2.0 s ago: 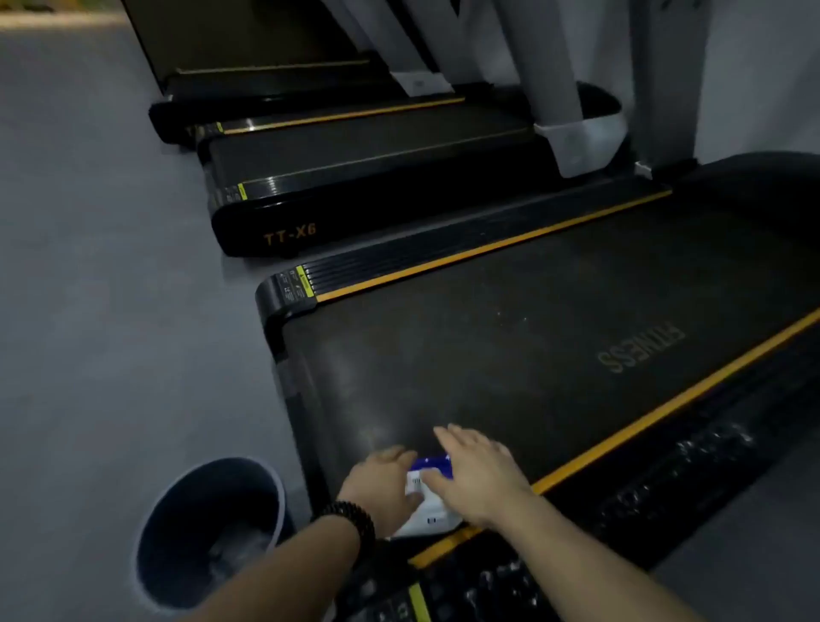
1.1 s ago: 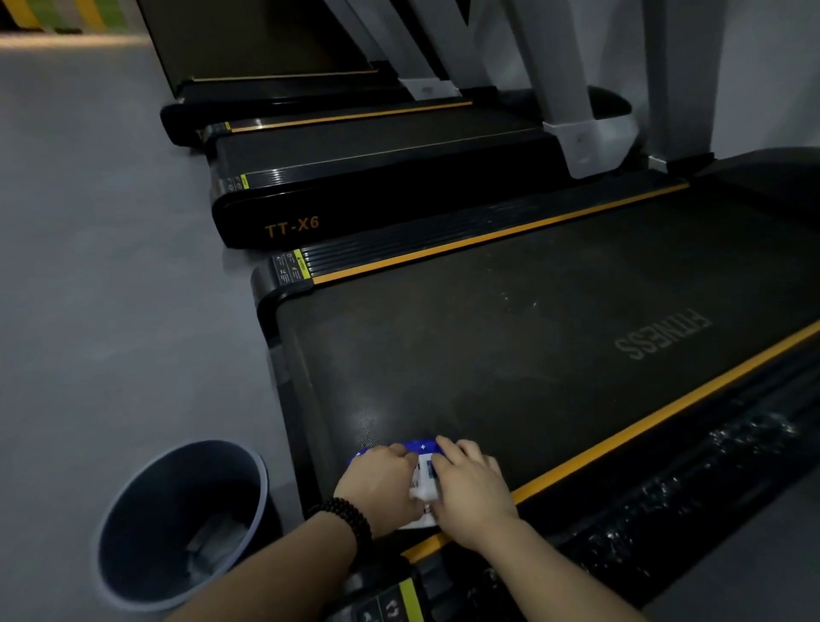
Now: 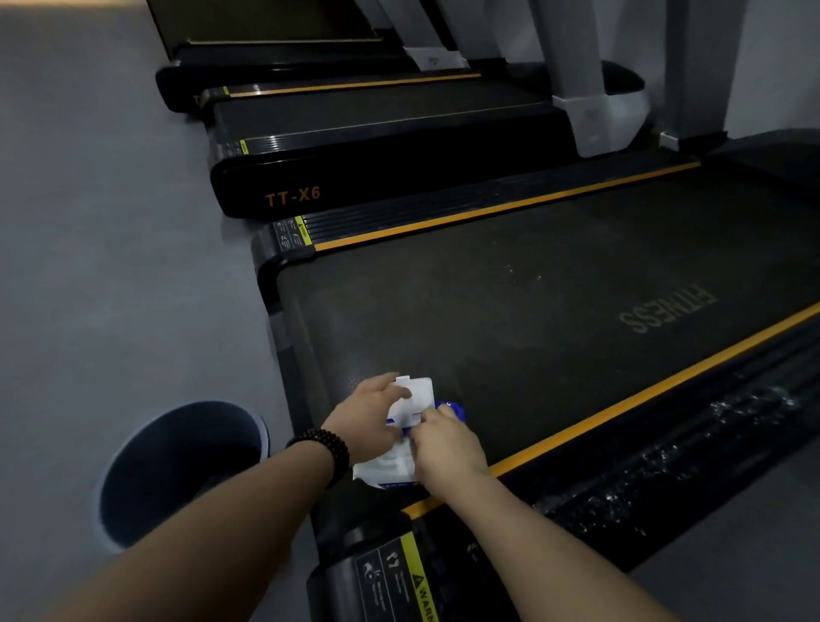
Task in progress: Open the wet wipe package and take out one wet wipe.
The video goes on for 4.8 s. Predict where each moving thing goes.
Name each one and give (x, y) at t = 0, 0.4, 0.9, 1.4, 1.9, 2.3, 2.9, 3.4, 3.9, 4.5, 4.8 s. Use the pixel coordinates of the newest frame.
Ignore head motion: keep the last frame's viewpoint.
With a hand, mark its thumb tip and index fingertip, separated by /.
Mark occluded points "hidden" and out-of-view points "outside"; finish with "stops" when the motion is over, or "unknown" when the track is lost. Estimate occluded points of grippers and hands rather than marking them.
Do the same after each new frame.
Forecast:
blue and white wet wipe package: (400, 449) (397, 446) (407, 450) (405, 449) (408, 449) (416, 447) (416, 446) (418, 445) (417, 444) (403, 398) (378, 355)
white wet wipe: hidden hidden hidden hidden hidden (419, 407) (420, 400) (421, 366) (483, 331) (513, 367) (538, 374)
left hand: (403, 427)/(409, 389) (405, 462)/(406, 392) (404, 460)/(407, 398) (402, 463)/(406, 396) (402, 465)/(405, 396) (405, 469)/(409, 395) (401, 469)/(410, 392) (400, 471)/(405, 392) (416, 421)/(409, 365) (398, 416)/(408, 386) (377, 370)/(383, 349)
right hand: (419, 440)/(415, 430) (410, 430)/(411, 429) (416, 409)/(411, 410) (415, 430)/(410, 425) (421, 416)/(415, 411) (429, 365)/(429, 376) (394, 408)/(409, 392) (431, 334)/(424, 351) (489, 291)/(477, 296) (525, 332)/(509, 335) (551, 342)/(533, 344)

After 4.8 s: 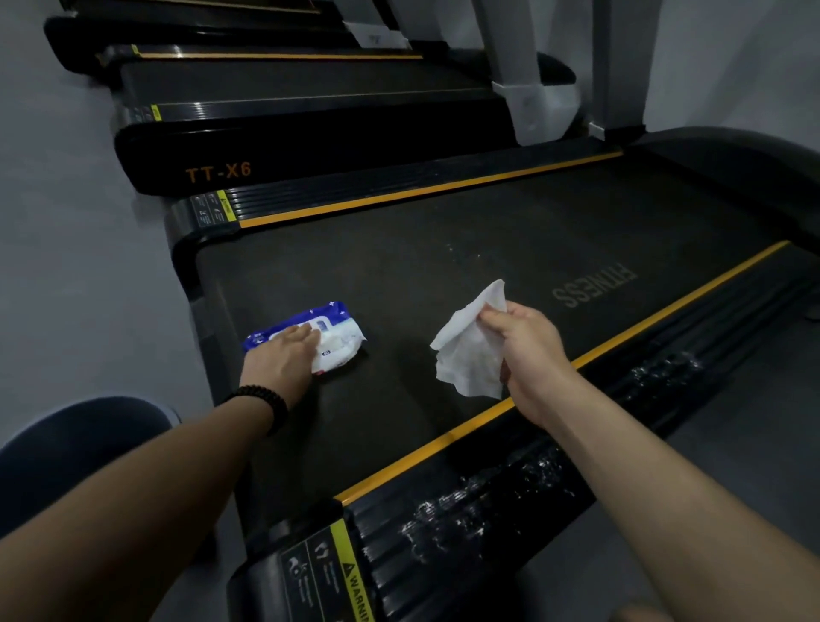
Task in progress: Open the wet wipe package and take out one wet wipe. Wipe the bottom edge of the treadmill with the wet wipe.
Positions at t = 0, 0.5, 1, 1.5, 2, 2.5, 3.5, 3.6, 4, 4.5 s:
white wet wipe: (469, 344) (455, 379) (461, 380) (482, 364) (496, 380) (420, 547) (438, 534) (423, 540) (550, 460) (445, 540)
left hand: (308, 352)/(315, 330) (333, 367)/(327, 341) (440, 371)/(436, 382) (428, 359)/(439, 377) (428, 372)/(442, 364) (414, 615)/(377, 540) (384, 575)/(340, 520) (384, 573)/(339, 516) (387, 577)/(337, 510) (387, 584)/(335, 514)
right hand: (482, 309)/(464, 312) (481, 335)/(455, 367) (496, 315)/(467, 348) (482, 328)/(471, 359) (519, 365)/(457, 358) outside/(400, 559) (408, 616)/(407, 528) outside/(381, 547) (526, 500)/(519, 438) (411, 602)/(395, 522)

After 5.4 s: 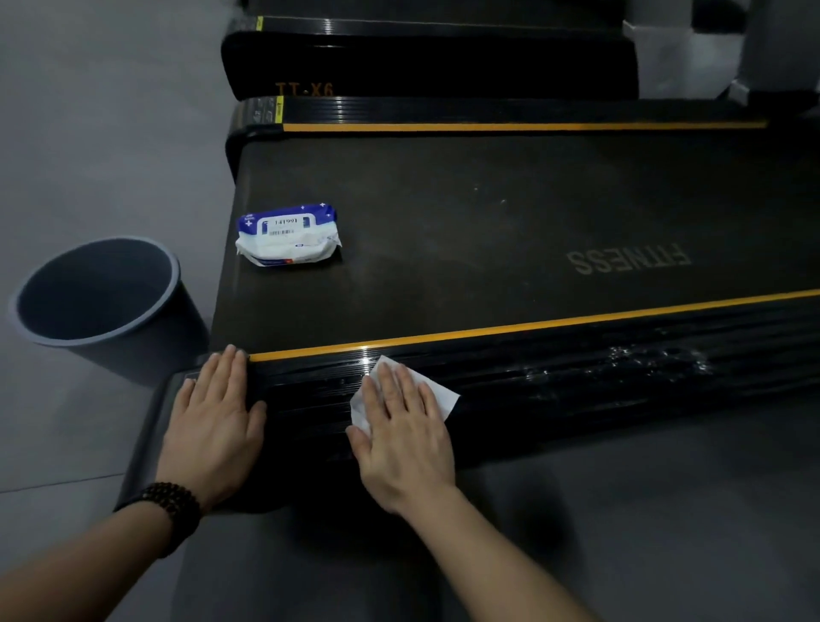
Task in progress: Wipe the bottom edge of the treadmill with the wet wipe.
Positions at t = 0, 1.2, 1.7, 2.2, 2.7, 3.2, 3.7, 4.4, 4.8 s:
white wet wipe: (401, 396) (508, 377) (487, 376) (585, 369) (580, 369) (626, 367) (683, 353) (665, 353) (628, 361)
left hand: (258, 398)/(237, 349) (385, 404)/(368, 366) (386, 406)/(370, 366) (386, 406)/(370, 364) (387, 406)/(371, 364) (481, 392)/(455, 348) (542, 385)/(510, 349) (549, 383)/(513, 348) (548, 383)/(512, 348)
right hand: (353, 422)/(371, 369) (469, 399)/(481, 350) (444, 399)/(454, 350) (541, 381)/(559, 343) (543, 388)/(551, 344) (589, 377)/(597, 337) (656, 361)/(653, 325) (628, 365)/(640, 329) (597, 373)/(599, 341)

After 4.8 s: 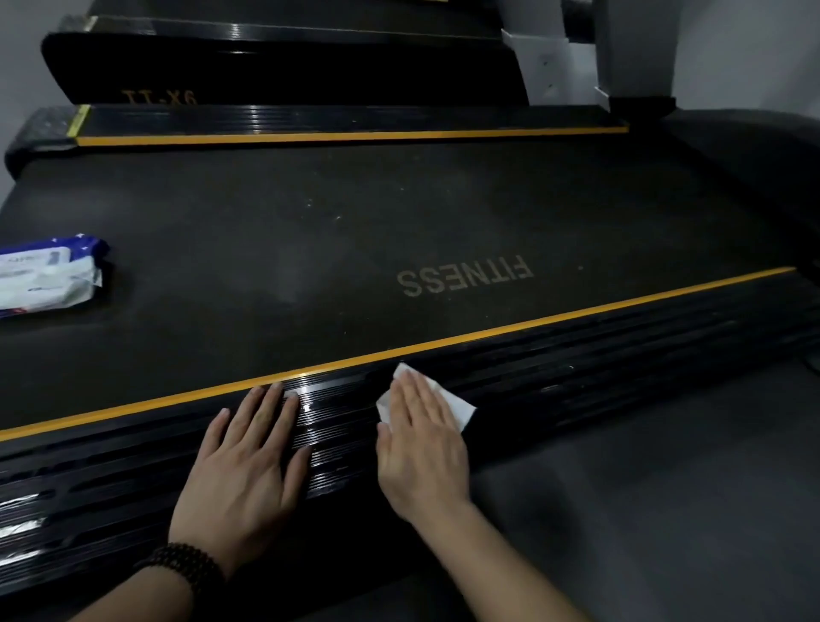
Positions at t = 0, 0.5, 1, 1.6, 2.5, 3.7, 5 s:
white wet wipe: (424, 403) (609, 332) (574, 366) (501, 380) (614, 353) (519, 375) (503, 355)
left hand: (307, 446)/(288, 400) (301, 448)/(289, 397) (447, 410)/(424, 354) (464, 402)/(449, 355) (469, 405)/(448, 360) (466, 402)/(452, 354) (465, 386)/(441, 338)
right hand: (383, 423)/(399, 379) (617, 306)/(598, 288) (540, 360)/(559, 331) (465, 396)/(477, 358) (582, 357)/(594, 322) (492, 392)/(496, 349) (513, 348)/(492, 353)

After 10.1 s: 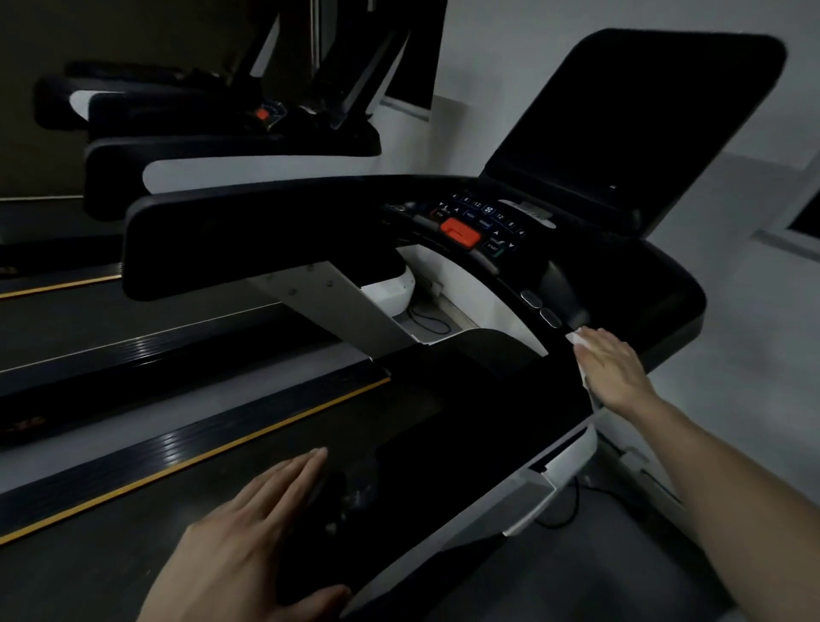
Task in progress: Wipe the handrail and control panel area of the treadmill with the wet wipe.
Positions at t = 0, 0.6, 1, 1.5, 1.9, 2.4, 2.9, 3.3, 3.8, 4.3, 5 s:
white wet wipe: (584, 353) (582, 354) (535, 380) (383, 488) (362, 507) (331, 538) (278, 563) (244, 615) (312, 610) (253, 575) (350, 516)
left hand: (342, 598)/(323, 459) (345, 608)/(328, 458) (347, 592)/(323, 448) outside/(304, 445) (321, 617)/(295, 441) outside/(244, 458) outside/(241, 481) outside/(237, 483) outside/(223, 505) outside/(198, 493) outside/(198, 497)
right hand: (581, 344)/(577, 330) (581, 344)/(576, 329) (532, 385)/(531, 357) (327, 513)/(332, 460) (310, 527)/(308, 469) (293, 536)/(303, 474) (215, 602)/(214, 531) (212, 605)/(184, 584) (349, 573)/(327, 543) (178, 584)/(185, 543) (317, 522)/(320, 466)

